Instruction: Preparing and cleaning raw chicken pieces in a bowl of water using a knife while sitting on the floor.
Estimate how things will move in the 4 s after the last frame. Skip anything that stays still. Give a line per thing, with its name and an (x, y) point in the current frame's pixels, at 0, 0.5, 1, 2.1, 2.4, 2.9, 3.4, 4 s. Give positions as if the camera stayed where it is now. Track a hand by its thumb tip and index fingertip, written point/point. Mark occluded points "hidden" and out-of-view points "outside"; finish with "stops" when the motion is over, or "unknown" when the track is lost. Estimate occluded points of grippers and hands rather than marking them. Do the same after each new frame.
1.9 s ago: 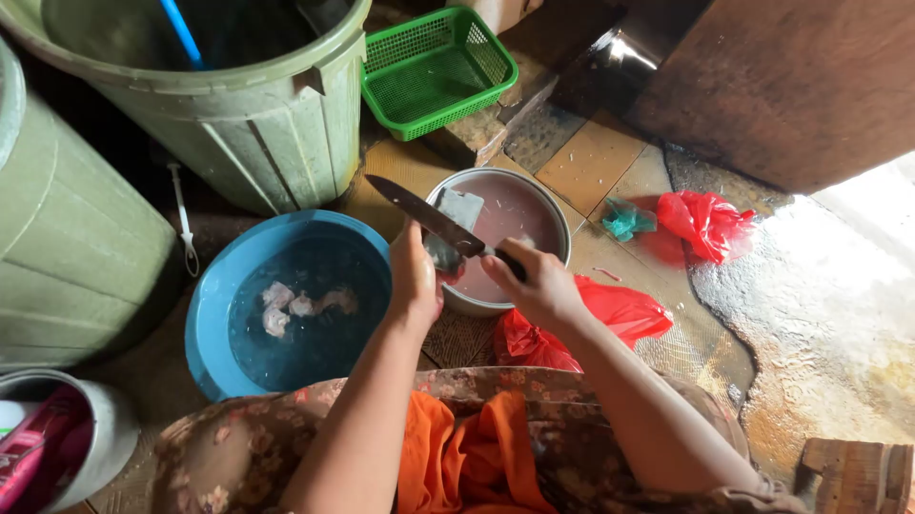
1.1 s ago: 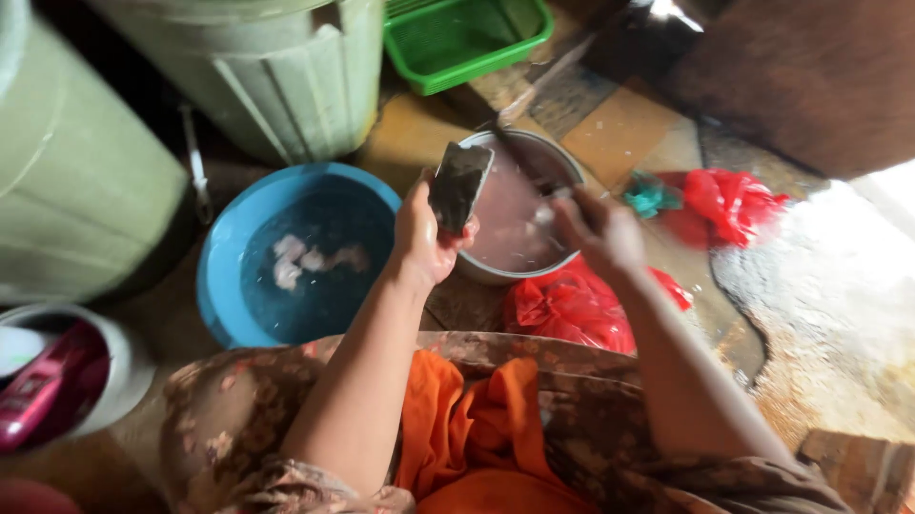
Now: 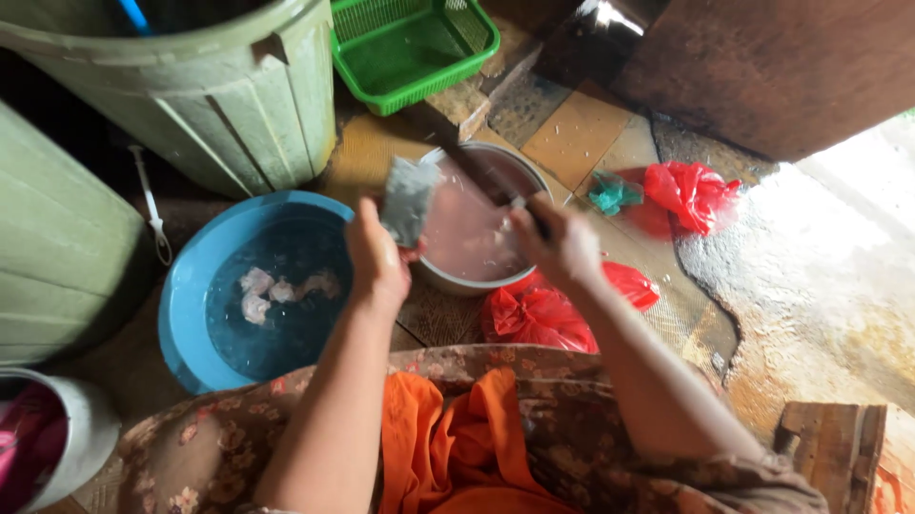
black-handled kitchen knife: (480, 177) (436, 200) (486, 174) (458, 202) (448, 173) (428, 248) (442, 164) (445, 239)
gray sharpening stone: (407, 201) (434, 208) (409, 203) (432, 215) (449, 221) (373, 196) (458, 223) (357, 191)
left hand: (367, 194)/(403, 198) (391, 192)/(424, 201) (372, 189)/(409, 202) (419, 208)/(434, 237) (434, 208)/(451, 237) (373, 200)/(381, 218) (427, 214)/(442, 237) (369, 191)/(381, 212)
right hand: (512, 216)/(521, 223) (478, 236)/(485, 236) (522, 215)/(528, 217) (475, 227)/(486, 229) (480, 222)/(496, 223) (472, 272)/(476, 271) (485, 219)/(500, 220) (479, 249)/(482, 250)

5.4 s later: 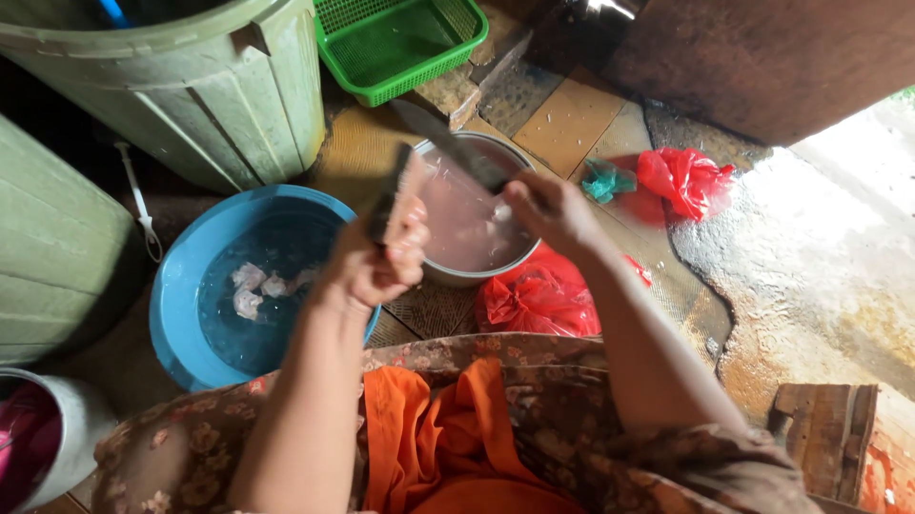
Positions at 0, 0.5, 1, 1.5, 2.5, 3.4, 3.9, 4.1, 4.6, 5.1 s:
black-handled kitchen knife: (465, 154) (526, 131) (537, 206) (559, 200) (507, 250) (483, 236) (476, 239) (475, 235) (466, 223) (468, 223)
gray sharpening stone: (400, 194) (432, 279) hidden hidden hidden hidden hidden hidden hidden hidden
raw chicken piece: hidden hidden hidden hidden (435, 233) (443, 228) (458, 233) (458, 229) (467, 234) (465, 233)
left hand: (401, 205)/(411, 220) (418, 260)/(422, 293) (454, 322)/(435, 334) (484, 253)/(487, 249) (444, 240)/(426, 222) (418, 207)/(442, 216) (413, 211)/(444, 216) (412, 204)/(448, 217) (427, 209)/(459, 222) (423, 208)/(455, 216)
right hand: (506, 190)/(506, 198) (558, 157)/(561, 173) (543, 229)/(546, 241) (559, 224)/(558, 232) (513, 271)/(517, 273) (505, 262)/(509, 267) (498, 265)/(504, 267) (499, 262)/(508, 261) (488, 252)/(500, 253) (489, 253)/(503, 252)

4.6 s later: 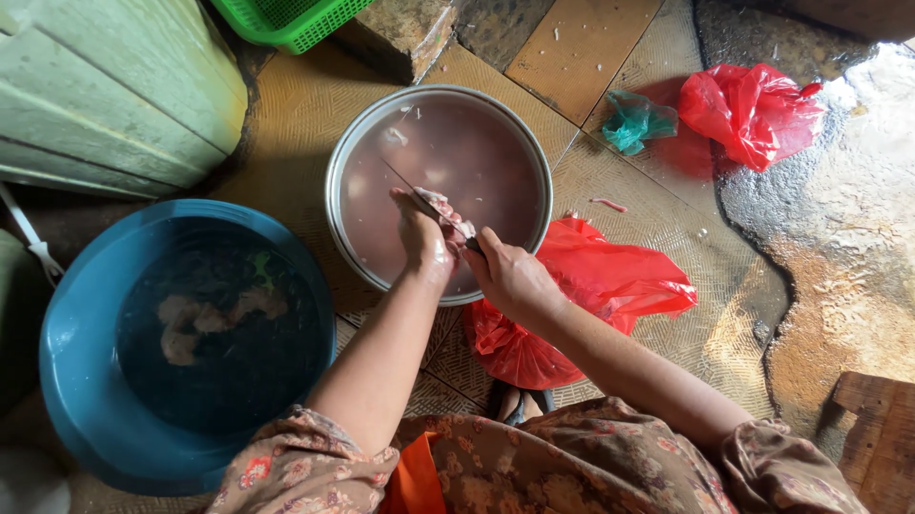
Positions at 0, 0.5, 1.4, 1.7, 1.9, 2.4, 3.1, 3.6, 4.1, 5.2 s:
black-handled kitchen knife: (436, 214) (438, 215) (441, 201) (453, 190) (485, 188) (450, 186) (453, 188) (568, 156) (530, 176) (560, 164)
raw chicken piece: (445, 217) (442, 214) (439, 214) (447, 224) (449, 225) (460, 226) (456, 216) (462, 252) (433, 215) (482, 216)
left hand: (386, 188)/(432, 202) (382, 186)/(425, 194) (408, 170)/(445, 196) (426, 178)/(452, 187) (424, 182)/(453, 198) (438, 181)/(472, 209) (471, 215)/(469, 218) (473, 253)/(473, 259) (432, 201)/(418, 185) (450, 219)/(443, 185)
right hand: (467, 254)/(486, 250) (469, 256)/(489, 251) (475, 236)/(488, 218) (480, 236)/(479, 197) (498, 216)/(489, 185) (485, 222)/(473, 195) (489, 226)/(488, 193) (566, 171)/(564, 153) (541, 193)/(538, 174) (510, 211)/(522, 193)

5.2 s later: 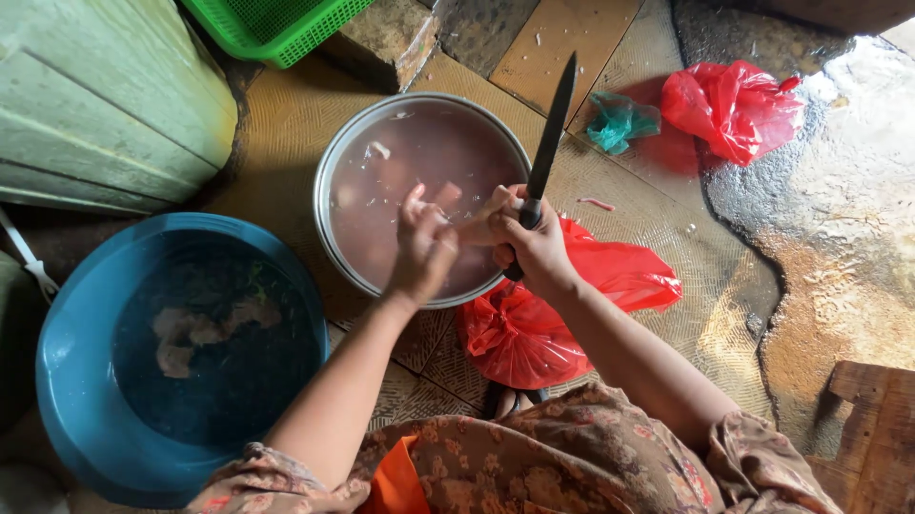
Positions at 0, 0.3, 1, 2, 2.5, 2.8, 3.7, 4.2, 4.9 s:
black-handled kitchen knife: (542, 168) (524, 167) (529, 159) (506, 213) (286, 366) (287, 368) (318, 324) (322, 326) (351, 248)
raw chicken piece: (469, 221) (456, 205) (464, 204) (364, 278) (356, 276) (356, 271) (374, 282) (361, 300) (382, 312)
left hand: (438, 225)/(431, 193) (479, 224)/(486, 220) (436, 216)/(460, 185) (345, 270)/(375, 237) (340, 233)/(376, 251) (351, 238)/(373, 254) (356, 236)/(378, 261) (355, 249)/(373, 300) (374, 267)/(400, 265)
right hand: (495, 216)/(507, 198) (494, 211)/(478, 200) (487, 218)/(486, 213) (475, 264)/(467, 208) (368, 417)/(362, 304) (366, 420)/(355, 317) (384, 380)/(368, 290) (388, 372)/(366, 300) (409, 309)/(402, 252)

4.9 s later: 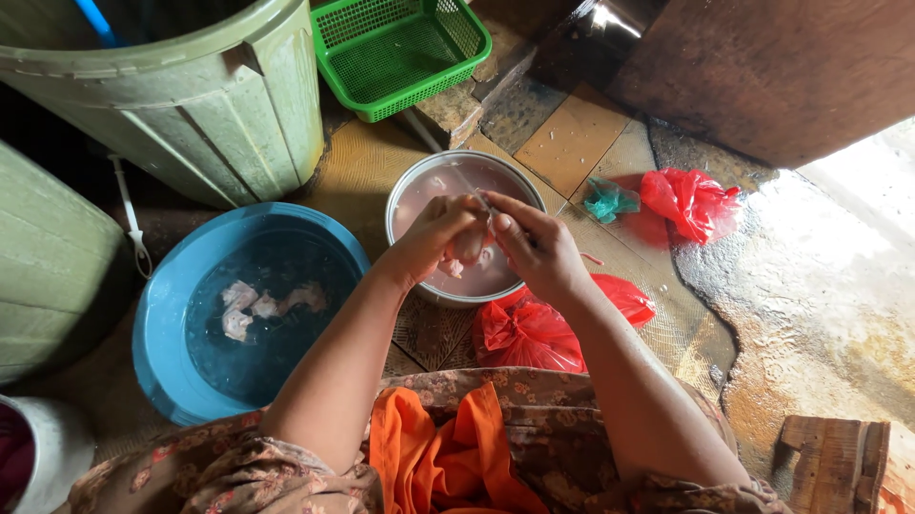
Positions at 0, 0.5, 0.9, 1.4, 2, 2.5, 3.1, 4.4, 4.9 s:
black-handled kitchen knife: (465, 186) (521, 144) (600, 136) (533, 177) (517, 220) (430, 198) (496, 185) (456, 220) (450, 189)
raw chicken piece: (465, 240) (460, 252) (429, 259) (347, 272) (399, 246) (432, 246) (405, 267) (430, 250) (431, 257)
thin strip of chicken skin: hidden (504, 187) (525, 180) (504, 177) (555, 205) (594, 227) stops
left hand: (469, 205)/(480, 212) (473, 245)/(479, 243) (449, 244)/(452, 243) (358, 245)/(360, 253) (403, 215)/(406, 240) (435, 225)/(426, 232) (425, 241)/(417, 260) (436, 225)/(433, 244) (450, 231)/(426, 252)
right hand: (496, 222)/(489, 197) (542, 184)/(536, 165) (611, 153)/(600, 137) (545, 168)/(531, 183) (511, 188)/(493, 189) (457, 229)/(446, 201) (500, 193)/(498, 169) (471, 228)/(450, 213) (470, 221)/(473, 196)

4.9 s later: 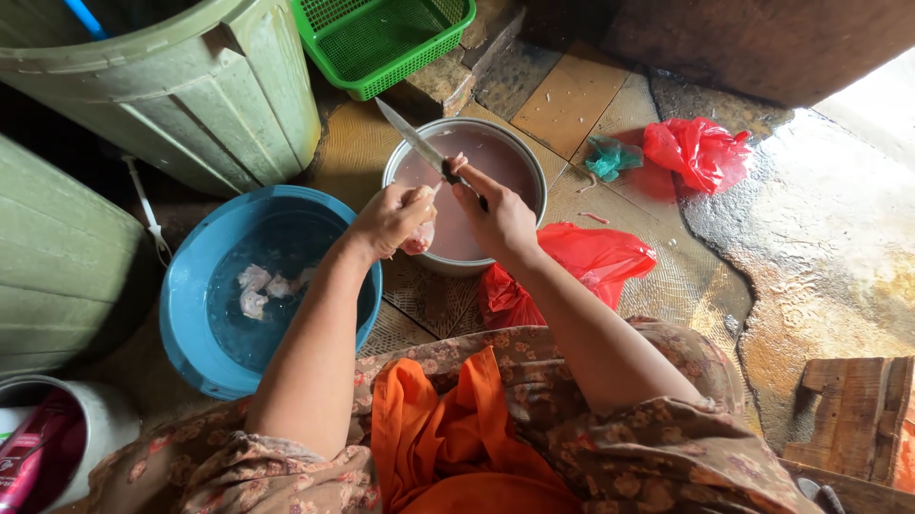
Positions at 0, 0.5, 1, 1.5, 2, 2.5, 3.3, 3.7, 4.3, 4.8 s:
black-handled kitchen knife: (435, 158) (461, 192) (436, 190) (436, 188) (415, 162) (420, 164) (408, 173) (404, 182) (415, 182) (567, 98)
raw chicken piece: (419, 224) (408, 219) (420, 220) (422, 221) (419, 218) (429, 216) (429, 222) (430, 223) (423, 229) (381, 239)
left hand: (434, 198)/(414, 220) (407, 185)/(424, 215) (418, 185)/(421, 205) (429, 185)/(442, 197) (420, 169)/(432, 190) (421, 164)/(447, 181) (416, 170)/(448, 210) (425, 166)/(447, 226) (430, 193)/(438, 219) (382, 198)/(388, 218)
right hand: (455, 188)/(458, 164) (470, 183)/(454, 171) (453, 196)/(434, 172) (454, 194)/(433, 180) (449, 204)/(443, 166) (472, 207)/(430, 178) (450, 201)/(454, 181) (449, 209)/(461, 178) (457, 209)/(468, 178) (572, 132)/(606, 112)

